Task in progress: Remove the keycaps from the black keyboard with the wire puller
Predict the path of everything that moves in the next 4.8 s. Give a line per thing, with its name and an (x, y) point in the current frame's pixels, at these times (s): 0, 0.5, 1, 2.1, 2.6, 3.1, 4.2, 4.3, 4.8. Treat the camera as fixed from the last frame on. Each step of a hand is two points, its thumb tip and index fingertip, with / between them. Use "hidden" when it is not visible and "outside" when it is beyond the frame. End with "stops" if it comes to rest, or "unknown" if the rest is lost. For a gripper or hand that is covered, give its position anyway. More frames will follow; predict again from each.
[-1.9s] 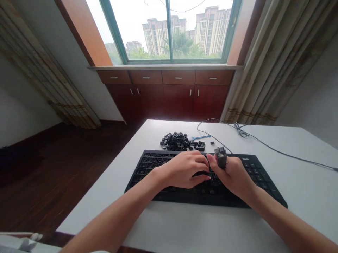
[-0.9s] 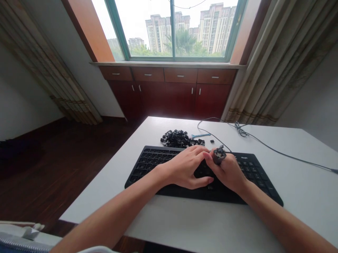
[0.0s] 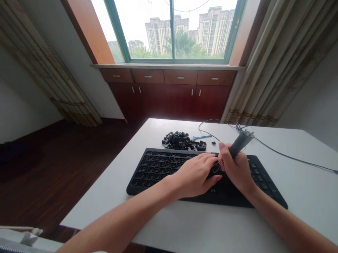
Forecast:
gray wire keycap puller: (233, 150) (244, 149) (243, 148) (239, 147) (231, 148) (226, 151) (226, 153) (228, 147) (229, 149)
black keycap: (215, 168) (214, 168) (207, 156) hidden hidden hidden hidden hidden hidden
left hand: (222, 178)/(221, 160) (213, 172)/(216, 168) (206, 157)/(209, 156) (212, 164)/(214, 161) (223, 182)/(224, 173) (222, 181)/(224, 174) stops
right hand: (219, 145)/(223, 162) (228, 142)/(229, 159) (229, 141)/(229, 158) (226, 144)/(235, 160) (221, 146)/(231, 158) (220, 150)/(225, 156) (219, 152)/(223, 159) (221, 148)/(226, 157) (220, 149)/(226, 158)

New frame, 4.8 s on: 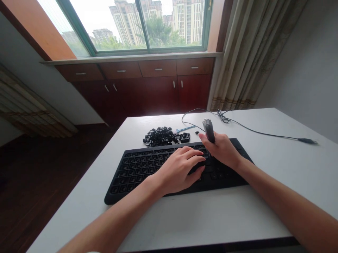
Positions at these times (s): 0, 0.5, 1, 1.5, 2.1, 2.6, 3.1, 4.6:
gray wire keycap puller: (210, 136) (209, 144) (213, 141) (214, 141) (216, 137) (225, 131) (228, 131) (211, 142)
black keycap: hidden hidden hidden hidden hidden (202, 156) (192, 143) hidden
left hand: (204, 168)/(208, 162) (204, 167)/(207, 159) (215, 164)/(218, 144) (213, 159)/(214, 142) (213, 159)/(215, 144) (204, 158)/(204, 156) (190, 144)/(191, 144) (206, 164)/(206, 164)
right hand: (201, 138)/(208, 146) (197, 142)/(207, 151) (201, 139)/(211, 152) (201, 142)/(210, 153) (204, 133)/(211, 147) (213, 127)/(218, 145) (216, 127)/(219, 143) (200, 144)/(214, 153)

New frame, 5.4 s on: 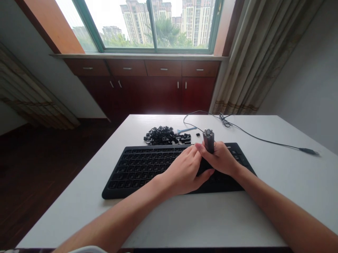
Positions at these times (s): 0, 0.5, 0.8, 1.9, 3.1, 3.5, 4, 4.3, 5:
gray wire keycap puller: (209, 146) (213, 146) (217, 139) (227, 135) (212, 146) (213, 151) (210, 149) stops
black keycap: hidden hidden (208, 163) (182, 138) hidden hidden hidden hidden hidden
left hand: (213, 172)/(211, 150) (212, 168)/(216, 151) (213, 168)/(212, 158) (181, 139)/(183, 140) (208, 177)/(207, 176) stops
right hand: (198, 147)/(208, 156) (202, 141)/(211, 154) (205, 134)/(210, 150) (214, 130)/(218, 146) (202, 145)/(217, 156) (202, 150)/(215, 160) (200, 149)/(212, 160) stops

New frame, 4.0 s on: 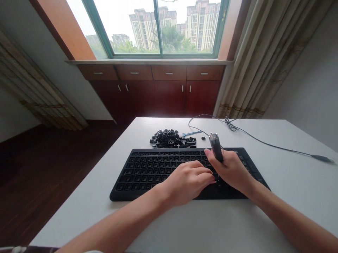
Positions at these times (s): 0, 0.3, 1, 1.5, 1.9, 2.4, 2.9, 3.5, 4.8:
gray wire keycap puller: (218, 153) (219, 152) (217, 152) (217, 151) (223, 149) (218, 151) (219, 151) (220, 157) (225, 150)
left hand: (216, 181)/(213, 183) (216, 181)/(213, 182) (216, 181)/(213, 183) (216, 181)/(214, 183) (217, 182)/(215, 181) (216, 181)/(215, 182) (217, 181)/(215, 183) (217, 181)/(215, 182) (227, 183)/(225, 157)

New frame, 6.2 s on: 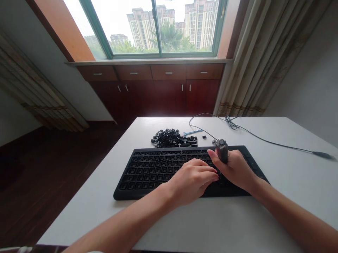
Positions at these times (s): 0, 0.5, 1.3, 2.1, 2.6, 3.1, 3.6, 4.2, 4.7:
gray wire keycap puller: (222, 155) (221, 154) (240, 143) (241, 142) (242, 142) (254, 130) (259, 136) (257, 138) (251, 137)
black keyboard: (191, 171) (191, 171) (191, 171) (191, 171) (191, 171) (191, 171) (188, 174) (185, 174) (179, 176)
black keycap: hidden hidden (215, 173) (167, 132) (165, 134) hidden hidden hidden hidden
left hand: (216, 177)/(219, 181) (223, 182)/(220, 155) (218, 179)/(217, 172) (168, 135)/(166, 133) (167, 135)/(165, 137) (187, 164)/(189, 150) (188, 169)/(192, 153) (187, 159)/(190, 147) (199, 172)/(202, 153)
right hand: (210, 155)/(221, 165) (209, 153)/(217, 165) (226, 137)/(229, 158) (226, 138)/(230, 156) (227, 137)/(231, 154) (239, 128)/(244, 140) (248, 127)/(254, 139) (249, 130)/(255, 140) (243, 127)/(245, 140)

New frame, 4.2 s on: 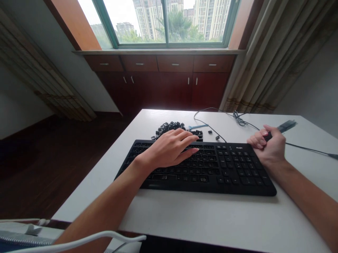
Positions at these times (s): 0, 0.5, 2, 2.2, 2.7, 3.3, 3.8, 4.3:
gray wire keycap puller: (271, 134) (265, 133) (249, 135) (247, 135) (245, 135) (248, 134) (255, 130) (248, 133)
black keyboard: (195, 166) (189, 167) (186, 166) stops
left hand: (196, 151)/(199, 140) (208, 165)/(212, 146) (218, 169)/(214, 148) (219, 170)/(216, 150) (219, 169)/(216, 150) (219, 173)/(215, 149) (217, 171)/(215, 149) (217, 170)/(215, 149)
right hand: (263, 125)/(268, 136) (257, 123)/(257, 135) (236, 129)/(233, 142) (235, 130)/(231, 144) (234, 132)/(229, 147) (239, 127)/(232, 143) (248, 123)/(238, 137) (238, 127)/(233, 143)

